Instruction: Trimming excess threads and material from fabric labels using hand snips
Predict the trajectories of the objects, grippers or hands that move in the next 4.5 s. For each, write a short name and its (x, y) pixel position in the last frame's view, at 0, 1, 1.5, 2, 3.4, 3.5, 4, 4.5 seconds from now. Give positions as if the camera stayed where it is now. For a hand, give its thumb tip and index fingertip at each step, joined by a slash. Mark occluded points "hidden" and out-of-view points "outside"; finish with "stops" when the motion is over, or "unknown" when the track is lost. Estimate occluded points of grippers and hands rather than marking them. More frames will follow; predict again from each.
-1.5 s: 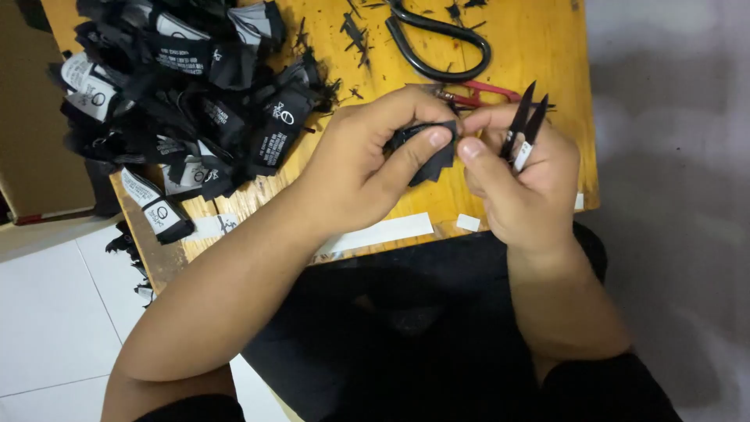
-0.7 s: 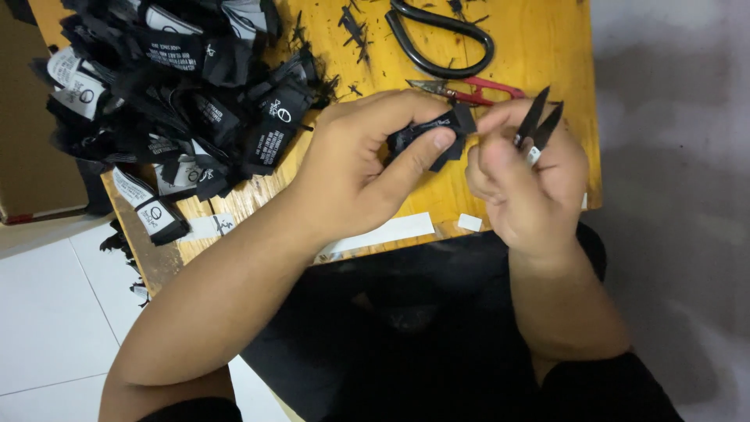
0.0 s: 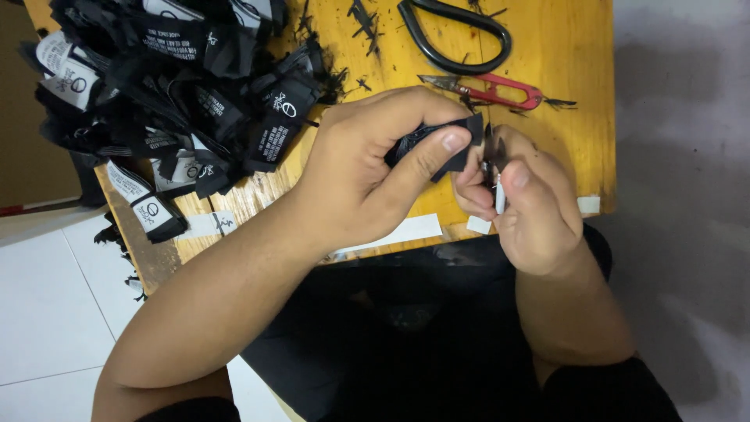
black thread snips with white sticker: (493, 170) (487, 161) (486, 161) (484, 160) (482, 156) (482, 155) (490, 153) (490, 154)
right hand: (514, 164)/(470, 175) (498, 161)/(464, 183) (497, 160)/(462, 178) (492, 164)/(463, 181) (493, 160)/(462, 174) (495, 158)/(464, 175) (507, 153)/(469, 169) (504, 157)/(468, 173)

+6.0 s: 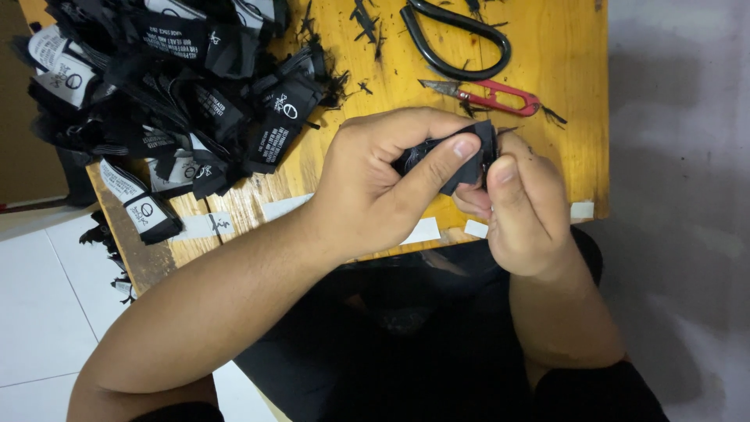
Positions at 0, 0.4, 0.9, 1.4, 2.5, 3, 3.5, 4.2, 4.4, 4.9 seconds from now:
left hand: (466, 151)/(479, 141) (464, 150)/(477, 143) (460, 149)/(474, 142) (461, 149)/(474, 142) (457, 147)/(465, 160) (456, 145)/(464, 155) (457, 147)/(467, 152) stops
right hand: (501, 167)/(469, 180) (496, 166)/(466, 175) (491, 166)/(459, 168) (501, 164)/(471, 183) (493, 166)/(464, 184) stops

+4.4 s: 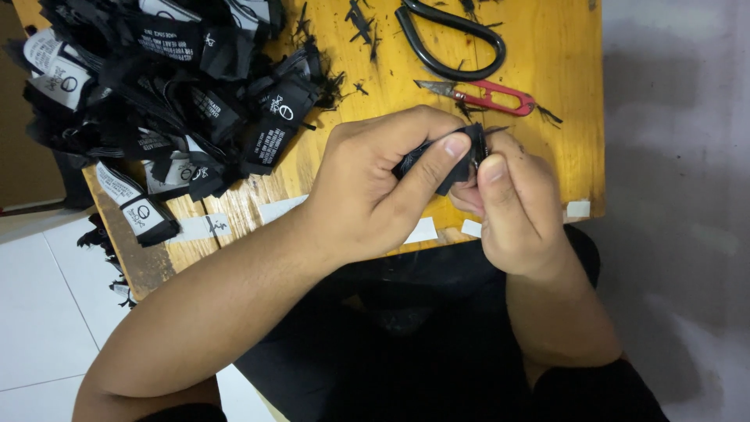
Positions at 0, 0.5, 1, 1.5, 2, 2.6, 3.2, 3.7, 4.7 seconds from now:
bundle of black fabric labels: (439, 157) (438, 156) (435, 150) (429, 122) (432, 124) (432, 121) (440, 132) (425, 113) (430, 121)
black thread snips with white sticker: (479, 162) (479, 160) (484, 149) (497, 139) (526, 134) (531, 139) (541, 154) (495, 153) (487, 163)
left hand: (458, 146)/(467, 150) (459, 148)/(466, 148) (457, 144)/(469, 142) (444, 123)/(473, 79) (460, 147)/(474, 80) (464, 147)/(470, 76) (466, 154)/(475, 72) (453, 133)/(432, 21) (458, 146)/(443, 33)
right hand: (488, 166)/(466, 180) (487, 165)/(463, 178) (490, 159)/(468, 179) (513, 146)/(468, 161) (532, 144)/(490, 145) (498, 158)/(489, 146) (488, 162)/(492, 147) (518, 151)/(464, 160) (506, 160)/(457, 171)

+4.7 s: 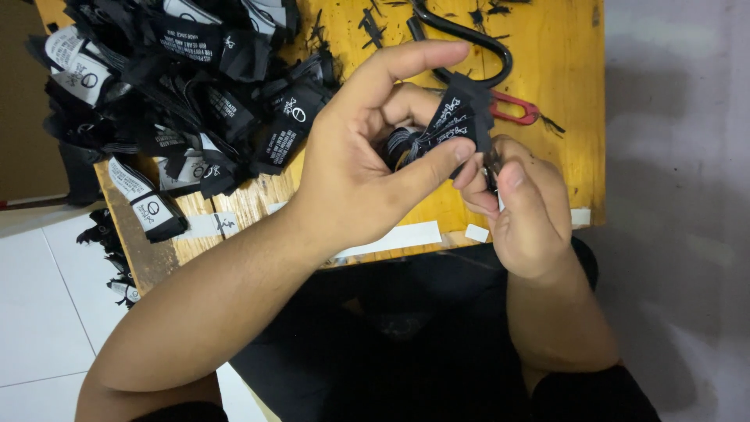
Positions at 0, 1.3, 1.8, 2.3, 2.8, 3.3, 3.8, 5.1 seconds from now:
bundle of black fabric labels: (442, 129) (443, 133) (444, 131) (442, 130) (439, 123) (439, 125) (438, 124) (429, 118)
black thread snips with white sticker: (493, 171) (490, 173) (493, 171) (492, 171) (490, 169) (489, 165) (487, 161) (480, 158)
left hand: (468, 153)/(456, 49) (468, 157)/(452, 55) (470, 157)/(456, 53) (468, 150)/(452, 49) (464, 143)/(447, 43) (463, 145)/(449, 48) (461, 144)/(447, 46) (460, 142)/(440, 41)
right hand: (512, 168)/(464, 178) (509, 164)/(467, 184) (508, 165)/(468, 183) (509, 164)/(467, 184) (508, 161)/(465, 179) (502, 161)/(463, 180) (500, 160)/(464, 180) (485, 167)/(460, 174)

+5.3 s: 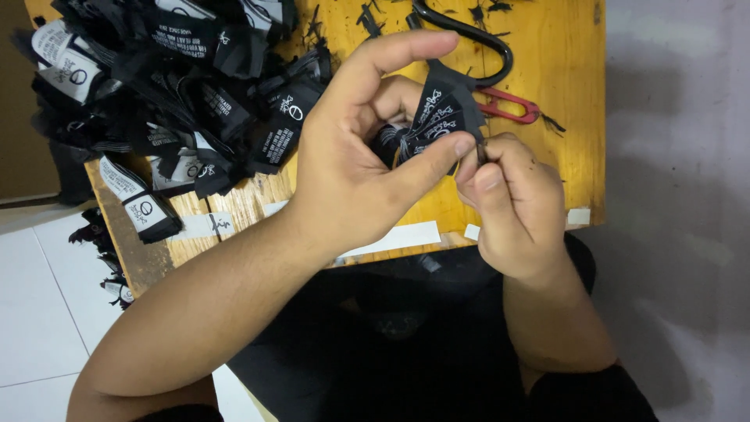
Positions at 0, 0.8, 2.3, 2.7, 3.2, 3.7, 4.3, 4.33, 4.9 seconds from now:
bundle of black fabric labels: (430, 121) (433, 126) (430, 127) (431, 122) (436, 126) (438, 122) (447, 130) stops
black thread snips with white sticker: (480, 161) (481, 159) (480, 159) (488, 153) (516, 142) (513, 139) (505, 148) (505, 148) (499, 151)
left hand: (464, 147)/(442, 39) (463, 152)/(441, 43) (460, 151)/(440, 44) (461, 148)/(435, 40) (433, 117)/(446, 46) (419, 144)/(444, 41) (438, 154)/(464, 59) stops
right hand: (481, 171)/(461, 173) (480, 174)/(460, 168) (480, 169)/(462, 172) (488, 169)/(466, 175) (532, 149)/(486, 155) (527, 147)/(481, 152) (511, 154)/(477, 163) (510, 154)/(478, 164) (501, 159)/(477, 164)

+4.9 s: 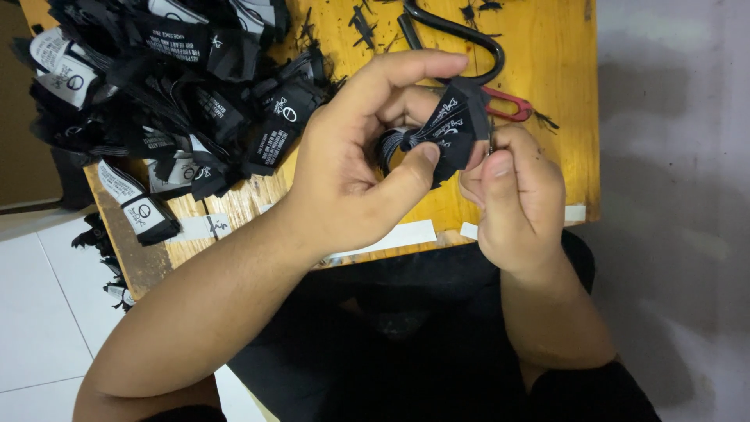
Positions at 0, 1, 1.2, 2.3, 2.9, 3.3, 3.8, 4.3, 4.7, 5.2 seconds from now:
bundle of black fabric labels: (437, 134) (437, 131) (440, 136) (454, 141) (406, 259) (392, 307) (384, 323) (381, 375) (401, 398) outside
black thread snips with white sticker: (491, 150) (498, 146) (499, 150) (525, 149) (515, 129) (508, 220) (444, 310) (440, 332) (458, 365) (474, 403)
left hand: (426, 155)/(449, 62) (427, 156)/(449, 56) (430, 154)/(448, 53) (445, 165)/(461, 85) (409, 265)/(385, 225) (399, 320)/(372, 329) (401, 355)/(346, 346) (405, 393)/(403, 387) outside outside
right hand: (493, 158)/(471, 163) (506, 151)/(473, 169) (510, 155)/(475, 167) (482, 166)/(506, 130) (502, 140)/(491, 133) (482, 206)/(489, 205) (398, 333)/(406, 295) (401, 354)/(402, 338) (407, 397)/(416, 356) (413, 417)/(421, 399)

